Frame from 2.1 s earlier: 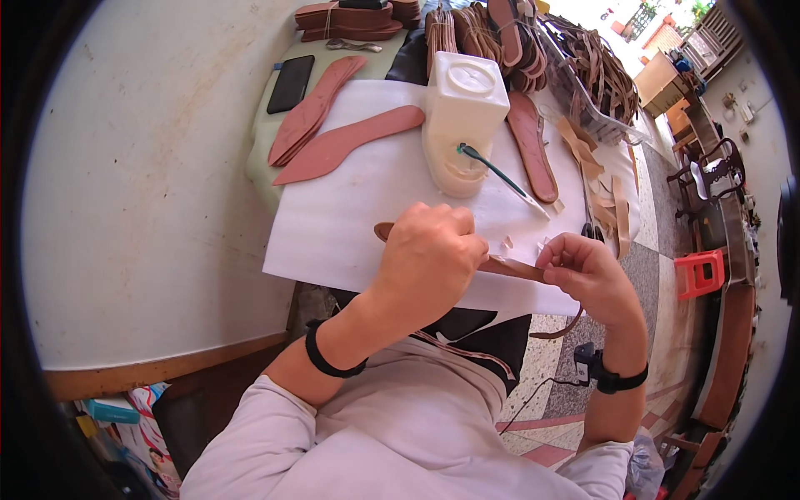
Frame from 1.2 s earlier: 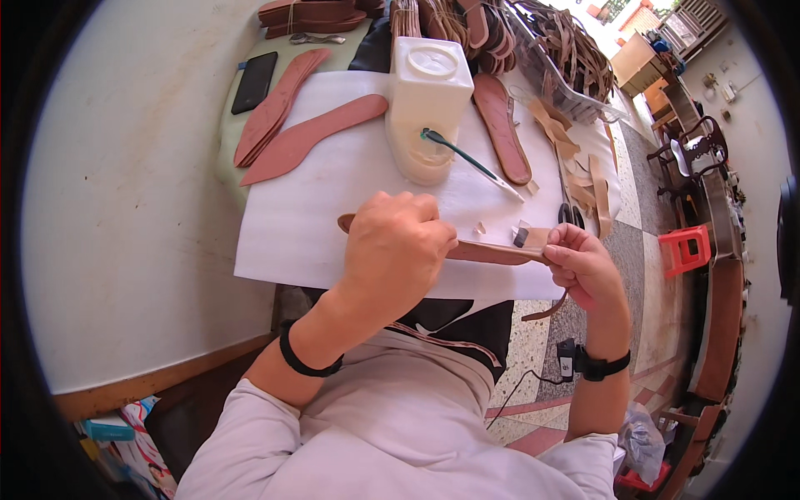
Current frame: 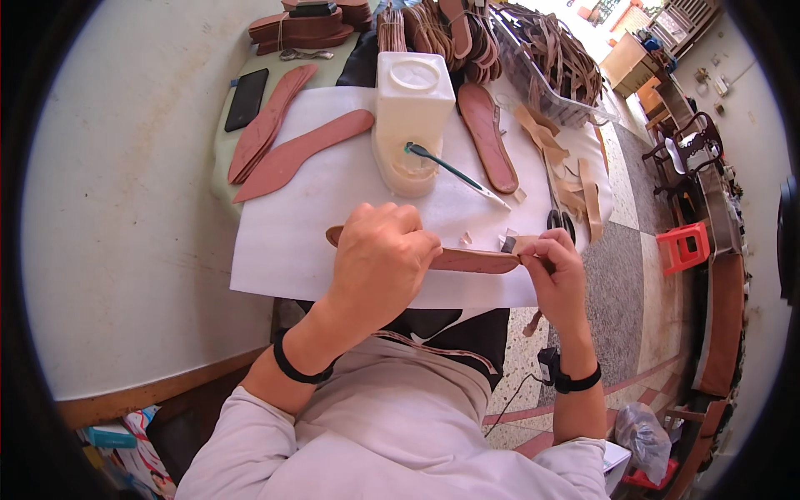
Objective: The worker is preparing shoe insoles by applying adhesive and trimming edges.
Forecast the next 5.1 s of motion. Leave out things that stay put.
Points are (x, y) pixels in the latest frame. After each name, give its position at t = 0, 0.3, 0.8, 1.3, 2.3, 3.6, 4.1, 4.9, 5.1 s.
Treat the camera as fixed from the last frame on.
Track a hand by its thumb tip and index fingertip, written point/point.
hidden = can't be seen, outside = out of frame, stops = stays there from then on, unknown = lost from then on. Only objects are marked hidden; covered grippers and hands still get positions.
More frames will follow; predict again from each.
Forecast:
brown insole with edge trim: (450, 259) (447, 259) (449, 255) (458, 283) (269, 287) (274, 286) (280, 289) (429, 271) (441, 280)
tan edging strip: (535, 320) (526, 260) (531, 257) (530, 291) (459, 291) (457, 282) (458, 268) (468, 286) (477, 285)
left hand: (434, 249)/(432, 249) (436, 249)/(432, 250) (435, 243)/(433, 243) (434, 280)/(438, 268) (409, 285)/(411, 279) (401, 263)/(400, 258) (408, 254)/(404, 249) (419, 260)/(418, 251) (423, 275)/(427, 265)
right hand: (526, 256)/(527, 254) (527, 258)/(527, 255) (525, 258)/(527, 253) (518, 283)/(524, 278) (474, 280)/(467, 292) (469, 274)/(466, 281) (456, 269)/(454, 268) (469, 275)/(471, 274) (476, 276)/(480, 276)

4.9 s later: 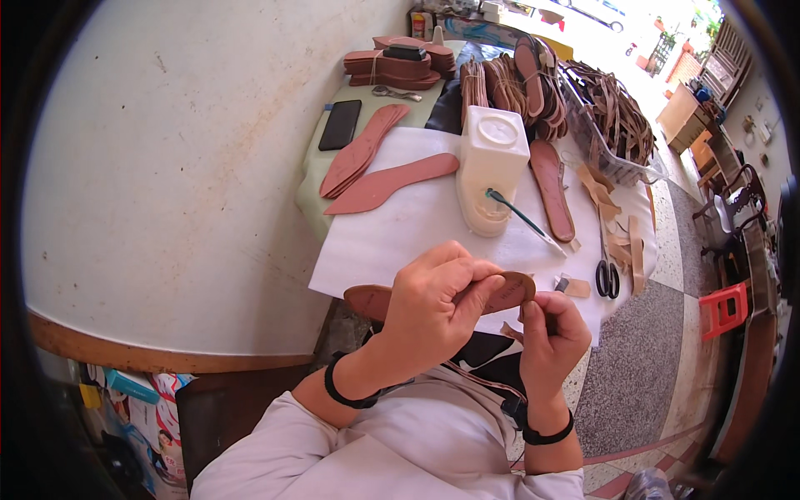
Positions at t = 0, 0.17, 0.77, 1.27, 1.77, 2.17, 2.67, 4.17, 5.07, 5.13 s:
brown insole with edge trim: (498, 294) (506, 301) (476, 310) (457, 314) (461, 307) (452, 305) (452, 304) (445, 300) (454, 301) (453, 301)
tan edging strip: (525, 312) (534, 312) (506, 332) (497, 288) (498, 283) (492, 283) (494, 284) (479, 278) (475, 285) (475, 285)
left hand: (494, 281)/(494, 274) (495, 293)/(500, 285) (510, 304)/(512, 290) (476, 255)/(469, 256) (477, 255)/(469, 258) (468, 253)/(460, 257) (469, 251)/(464, 255) (447, 235)/(450, 242) (442, 230)/(448, 235) (442, 230)/(448, 235)
right hand: (527, 303)/(529, 303) (533, 304)/(536, 303) (511, 305)/(517, 304) (517, 292)/(502, 304) (514, 294)/(514, 292) (512, 296)/(513, 292) (515, 299)/(512, 297) (497, 296)/(498, 294) (483, 308)/(486, 308) (483, 308)/(485, 308)

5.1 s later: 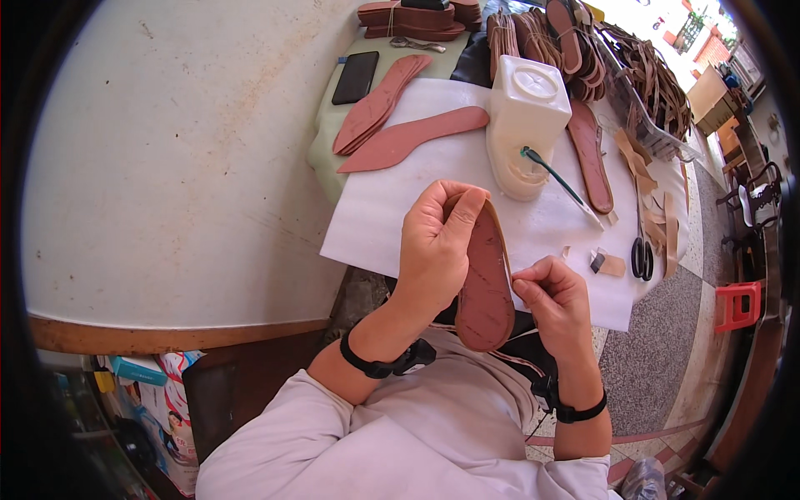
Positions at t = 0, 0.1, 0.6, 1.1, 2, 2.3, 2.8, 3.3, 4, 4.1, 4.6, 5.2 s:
brown insole with edge trim: (484, 275) (483, 275) (486, 275) (500, 248) (485, 242) (489, 244) (500, 244) (490, 235) (521, 257) (527, 265) (546, 265) (529, 277)
tan edging strip: (506, 256) (506, 256) (508, 260) (525, 271) (515, 271) (518, 275) (529, 263) hidden hidden hidden hidden hidden
left hand: (473, 192)/(479, 198) (473, 192)/(480, 198) (481, 200)/(486, 204) (528, 251)/(508, 202) (517, 240)/(500, 209) (523, 243)/(509, 213) (531, 261)/(523, 235) (516, 251)/(505, 218) (545, 286)/(536, 242) (547, 293)/(540, 245) (538, 276)/(539, 223) (522, 258)/(523, 255)
right hand: (514, 282)/(517, 282) (514, 283)/(517, 283) (512, 289)/(514, 287) (522, 274)/(522, 272) (522, 283)/(522, 280) (524, 287)/(525, 282) (530, 279)/(530, 273) (541, 275)/(543, 269) (558, 269)/(557, 265) (552, 273)/(551, 272) (567, 268)/(564, 276) (558, 271)/(556, 284)

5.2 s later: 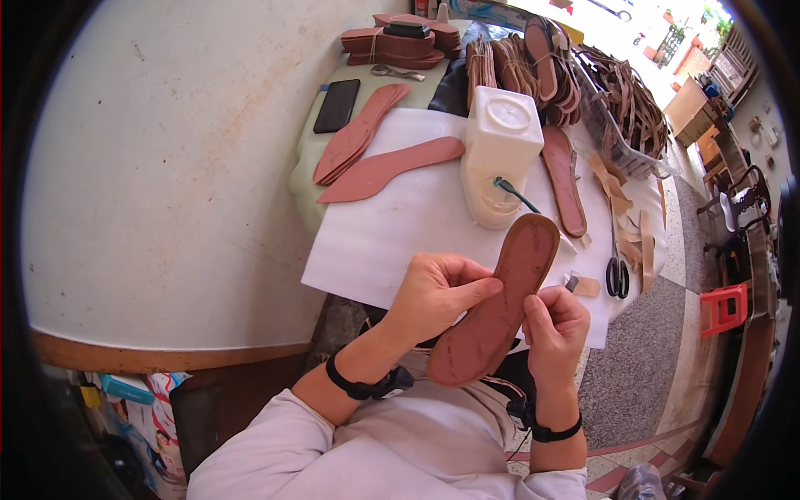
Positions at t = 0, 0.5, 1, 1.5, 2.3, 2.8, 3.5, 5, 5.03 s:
brown insole with edge trim: (502, 302) (512, 298) (507, 294) (505, 298) (485, 313) (509, 335) (558, 277) (570, 180) (569, 181)
left hand: (496, 285)/(496, 282) (495, 287)/(500, 286) (492, 282)/(497, 282) (492, 290)/(497, 286) (483, 241)/(490, 235) (476, 292)/(475, 289) (481, 269)/(482, 271) (348, 192)/(321, 168) (348, 191)/(321, 168)
right hand: (531, 295)/(529, 308) (548, 285)/(543, 297) (525, 293)/(524, 293) (519, 298)/(516, 297) (494, 323)/(499, 325) (513, 347)/(521, 340) (569, 372)/(588, 345) (592, 213)/(594, 230) (591, 208)/(593, 225)

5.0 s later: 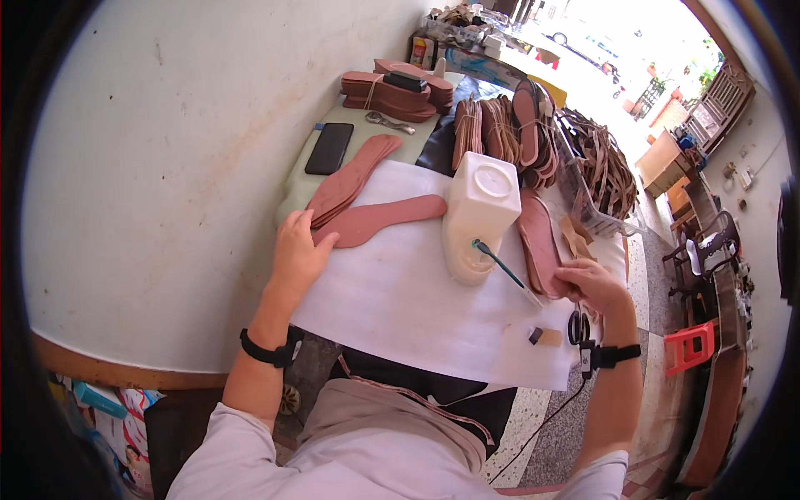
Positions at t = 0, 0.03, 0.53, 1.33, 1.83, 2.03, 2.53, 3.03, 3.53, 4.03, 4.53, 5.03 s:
plain reddish-brown insole: (379, 216) (379, 216) (379, 216) (379, 216) (383, 216) (383, 216) (369, 207) (386, 284) (453, 313) (453, 304) (463, 309) (463, 309)
teal and white toothbrush: (509, 272) (509, 272) (509, 272) (509, 271) (515, 273) (516, 273) (514, 269) (518, 276) (516, 276) (525, 292) (479, 319) (474, 314)
left hand: (332, 236)/(308, 210) (332, 235)/(308, 209) (339, 238)/(320, 205) (348, 244)/(340, 211) (349, 242)/(334, 212) (347, 242)/(331, 210) (324, 231)/(325, 206) (323, 294)/(333, 280) (398, 312)/(414, 302) (410, 310)/(414, 296) (429, 313)/(426, 302) (430, 315)/(427, 304)
right hand: (558, 270)/(558, 285) (557, 265)/(558, 280) (557, 260)/(565, 266) (532, 303)/(538, 290) (547, 298)/(543, 286) (547, 296)/(541, 281) (547, 296)/(543, 282) (549, 301)/(545, 294) (553, 305)/(547, 297) (564, 344)/(559, 328) (519, 367)/(516, 353) (516, 364)/(514, 348)

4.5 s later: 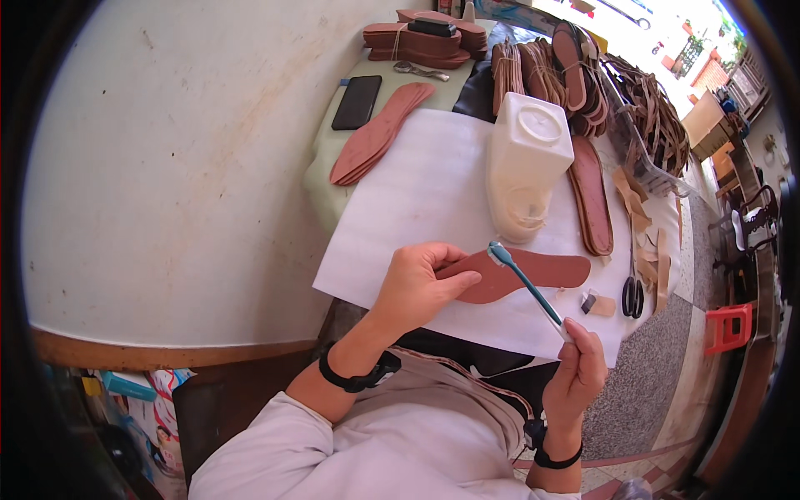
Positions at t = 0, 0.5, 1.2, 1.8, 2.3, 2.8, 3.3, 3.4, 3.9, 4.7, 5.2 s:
plain reddish-brown insole: (512, 272) (512, 273) (511, 273) (510, 274) (505, 274) (502, 266) (504, 257) (505, 256) (509, 254) (535, 258) (539, 255)
teal and white toothbrush: (531, 289) (529, 286) (530, 290) (571, 295) (603, 297) (614, 292) (616, 296) (615, 297) (609, 306) (566, 316) (550, 324)
left hand: (474, 276)/(471, 264) (475, 279)/(472, 265) (473, 279)/(470, 266) (465, 277)/(464, 263) (460, 274)/(459, 260) (445, 260)/(446, 251) (442, 252)/(443, 244) (441, 251)/(444, 244) (445, 255)/(446, 251) (472, 267)/(476, 265) (481, 263)/(484, 260)
right hand: (571, 342)/(569, 326) (567, 338)/(566, 319) (572, 341)/(569, 322) (602, 348)/(601, 332) (628, 348)/(628, 334) (631, 352)/(634, 335) (622, 355)/(626, 341) (617, 356)/(621, 343) (600, 360)/(608, 348) (567, 369)/(575, 357) (555, 378)/(562, 365)

